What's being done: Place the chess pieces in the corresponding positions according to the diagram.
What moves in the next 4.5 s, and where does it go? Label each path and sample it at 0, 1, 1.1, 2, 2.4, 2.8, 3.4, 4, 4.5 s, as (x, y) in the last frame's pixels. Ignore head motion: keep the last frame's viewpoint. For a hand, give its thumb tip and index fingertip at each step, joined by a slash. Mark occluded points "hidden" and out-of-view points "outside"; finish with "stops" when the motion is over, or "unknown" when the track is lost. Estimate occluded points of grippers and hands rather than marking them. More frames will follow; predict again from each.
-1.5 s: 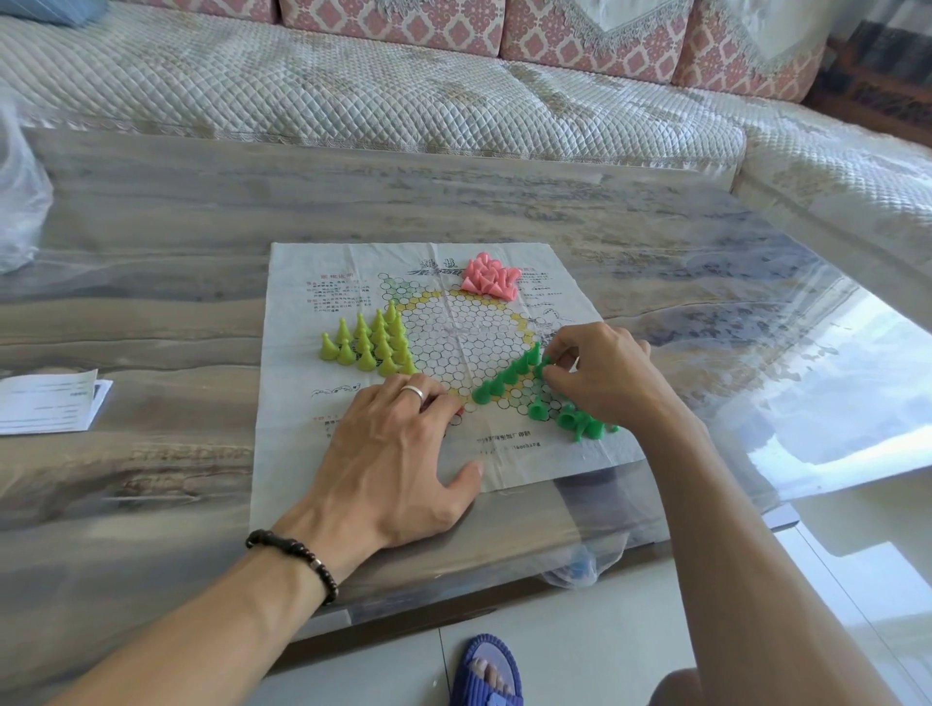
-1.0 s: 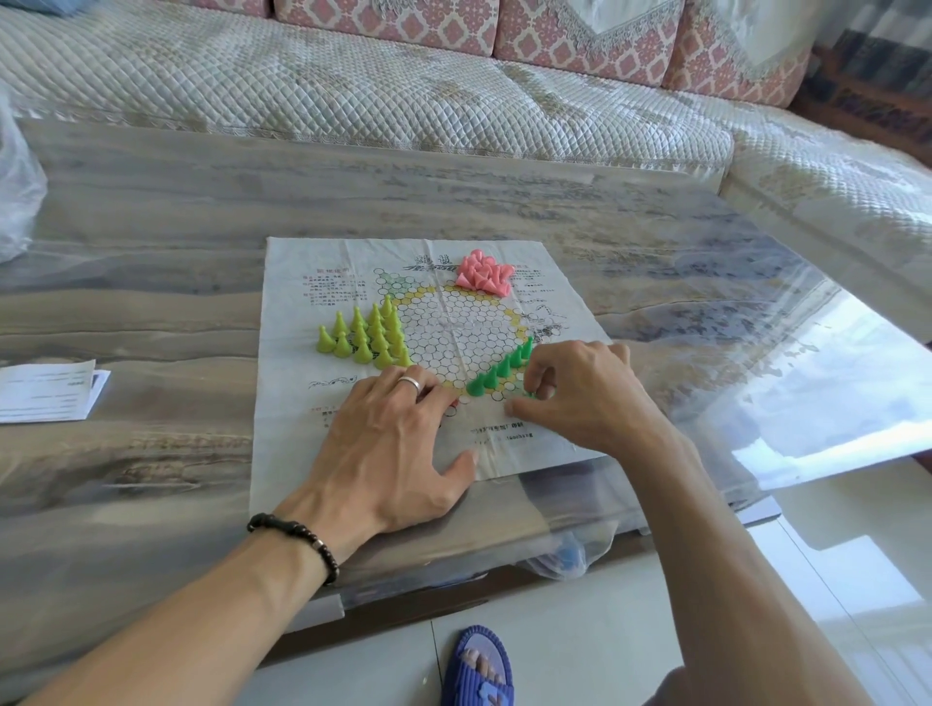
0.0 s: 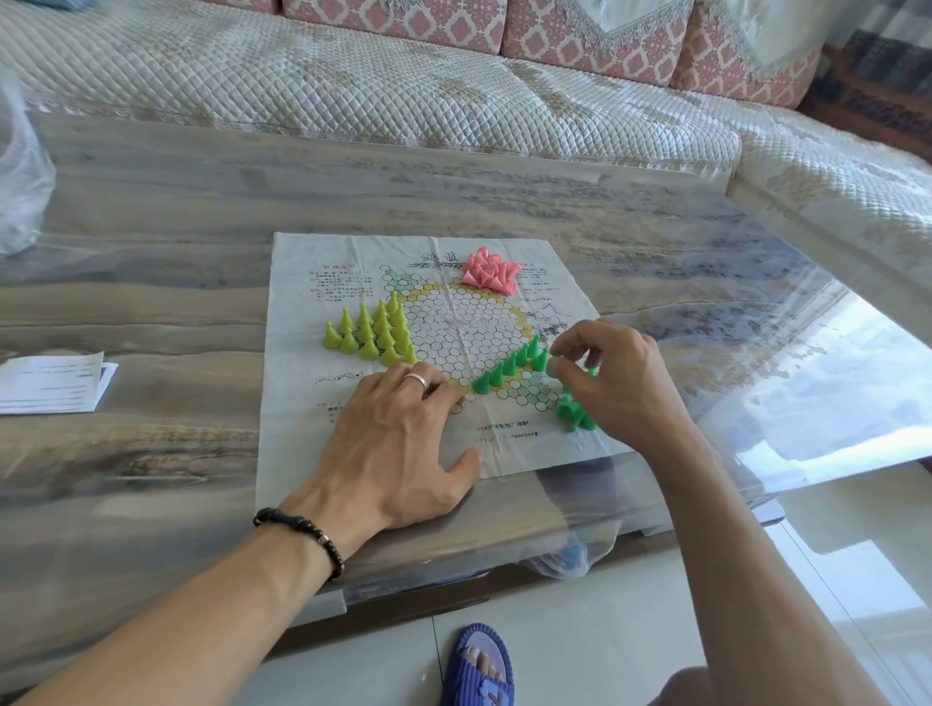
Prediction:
dark green cone piece: hidden hidden hidden hidden hidden hidden (575, 372) (504, 392) (504, 391)
right hand: (554, 359)/(551, 358) (602, 346)/(587, 345) (602, 356)/(594, 353) (539, 376)/(529, 373) (522, 378)/(516, 374) (557, 348)/(554, 338) (580, 362)/(577, 364) (509, 381)/(508, 380) (557, 397)/(560, 382)

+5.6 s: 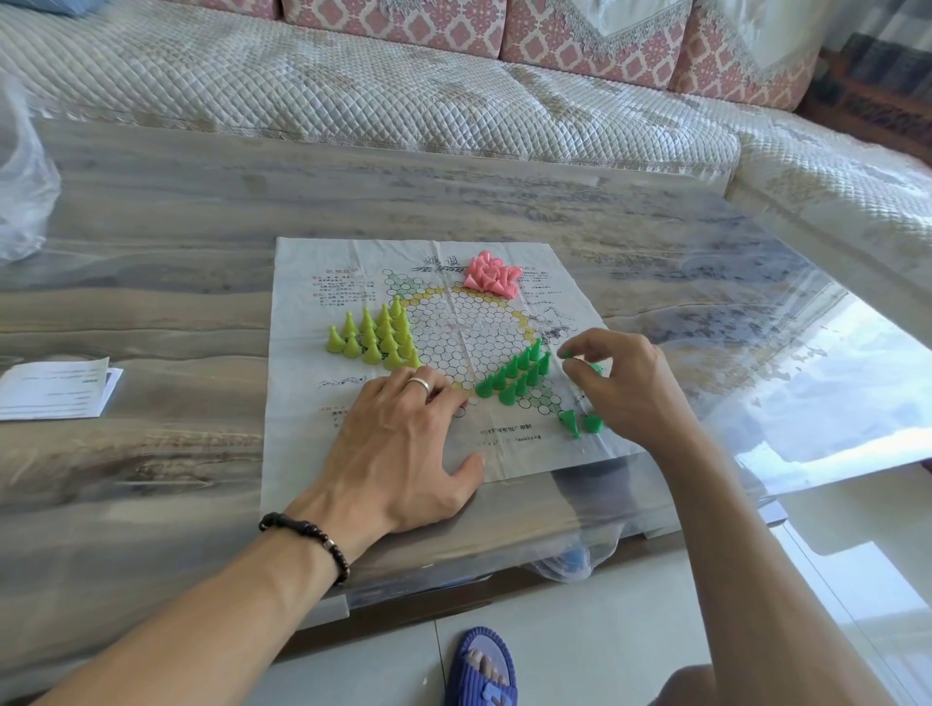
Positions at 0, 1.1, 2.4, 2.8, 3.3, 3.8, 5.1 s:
right hand: (564, 362)/(556, 358) (557, 336)/(558, 328) (600, 376)/(590, 358) (597, 341)/(590, 327) (567, 333)/(557, 338) (559, 381)/(550, 382) (563, 387)/(557, 391)

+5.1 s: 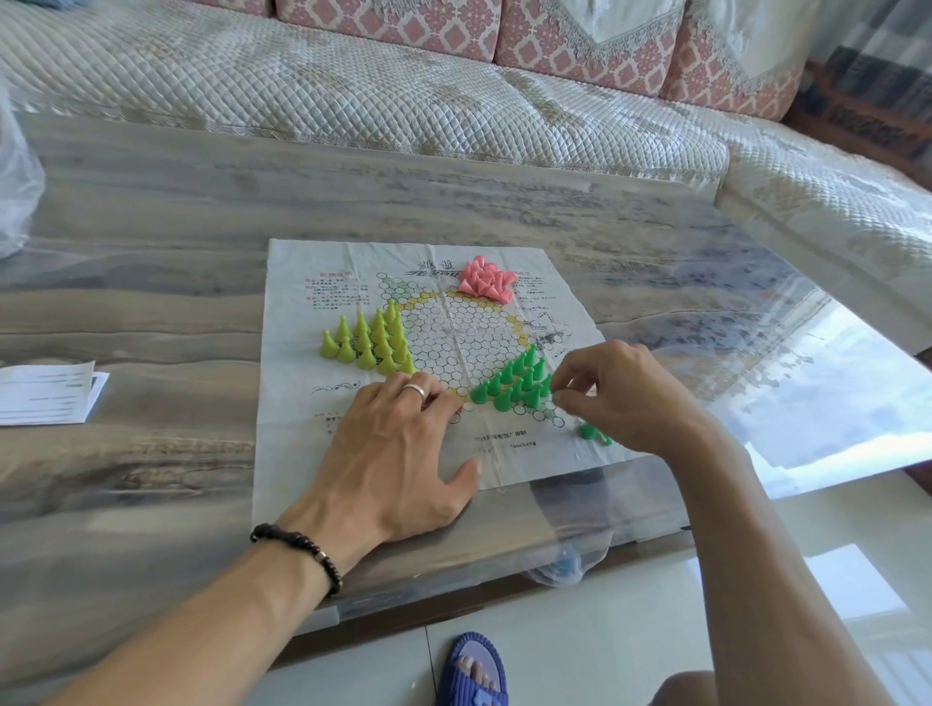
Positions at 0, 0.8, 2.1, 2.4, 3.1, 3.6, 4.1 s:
dark green cone piece: hidden hidden (575, 413) (551, 405) stops
dark green cone piece: hidden hidden hidden hidden hidden (585, 418) (578, 394)
right hand: (558, 394)/(552, 398) (529, 399)/(526, 399) (580, 404)/(584, 410) (556, 393)/(556, 401) (593, 427)/(592, 411) (587, 422)/(585, 421) (585, 396)/(574, 395)

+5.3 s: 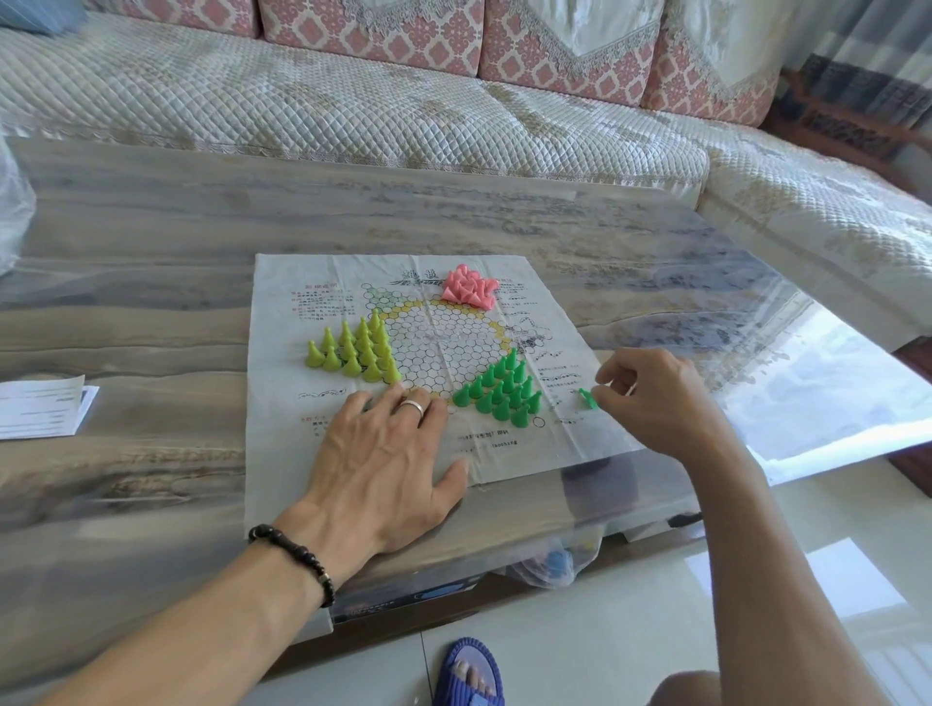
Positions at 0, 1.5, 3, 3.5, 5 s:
dark green cone piece: (588, 399) (541, 419) hidden hidden (543, 424)
left hand: (467, 457)/(432, 419) (465, 452)/(427, 422) (409, 245)/(392, 236) (416, 242)/(397, 239) (384, 253)/(359, 241)
right hand: (597, 389)/(596, 387) (543, 422)/(546, 416) (444, 276)/(438, 280) (443, 250)/(444, 256) (435, 283)/(436, 285)

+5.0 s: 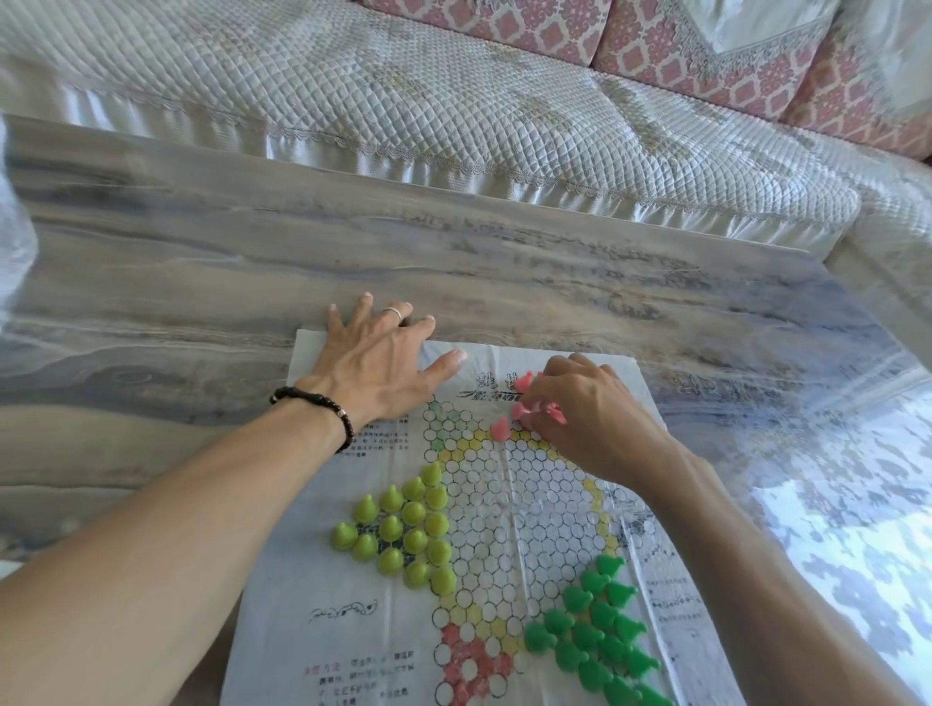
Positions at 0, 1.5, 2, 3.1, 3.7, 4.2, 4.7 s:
pink cone piece: hidden hidden (541, 411) (518, 424) stops
right hand: (520, 409)/(520, 406) (561, 429)/(545, 417) (550, 403)/(546, 404) (545, 425)/(535, 411) (549, 450)/(543, 442) (543, 455)/(538, 446) (519, 372)/(521, 358)

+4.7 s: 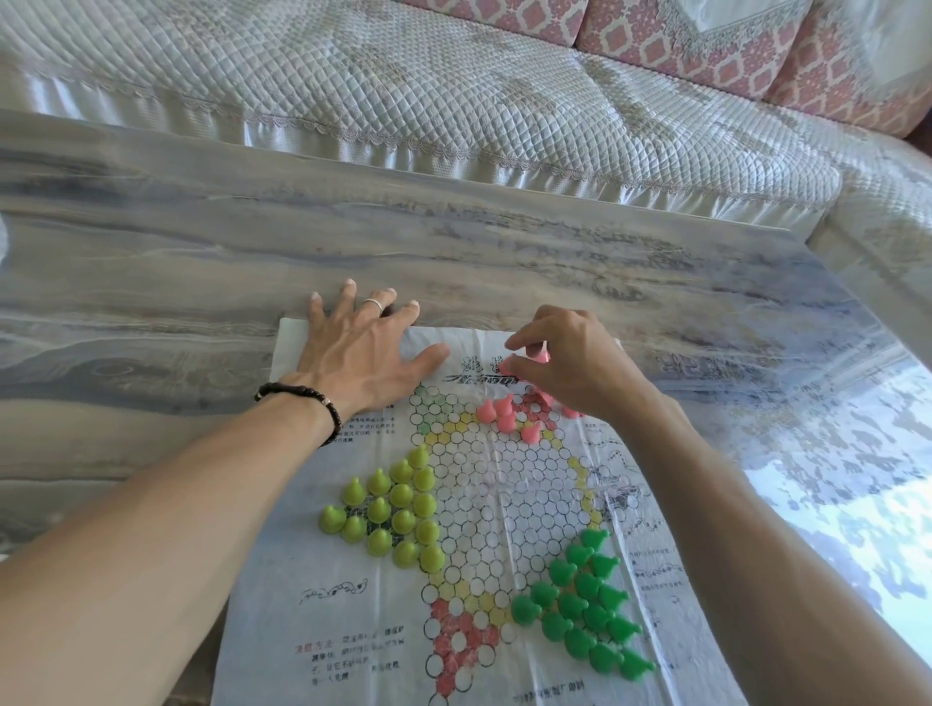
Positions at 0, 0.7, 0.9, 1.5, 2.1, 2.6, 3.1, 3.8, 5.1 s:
pink cone piece: (507, 367) (530, 413) stops
pink cone piece: hidden (524, 371) (524, 371) (524, 369) (520, 398) stops
pink cone piece: hidden hidden hidden hidden hidden (531, 360) (548, 343) (539, 374) (534, 391)
right hand: (504, 355)/(506, 341) (540, 406)/(522, 397) (538, 409)/(523, 401) (525, 364)/(520, 351) (530, 387)/(513, 387) (533, 369)/(522, 345) (547, 343)/(540, 338) (542, 376)/(530, 374) (527, 335)/(510, 333)

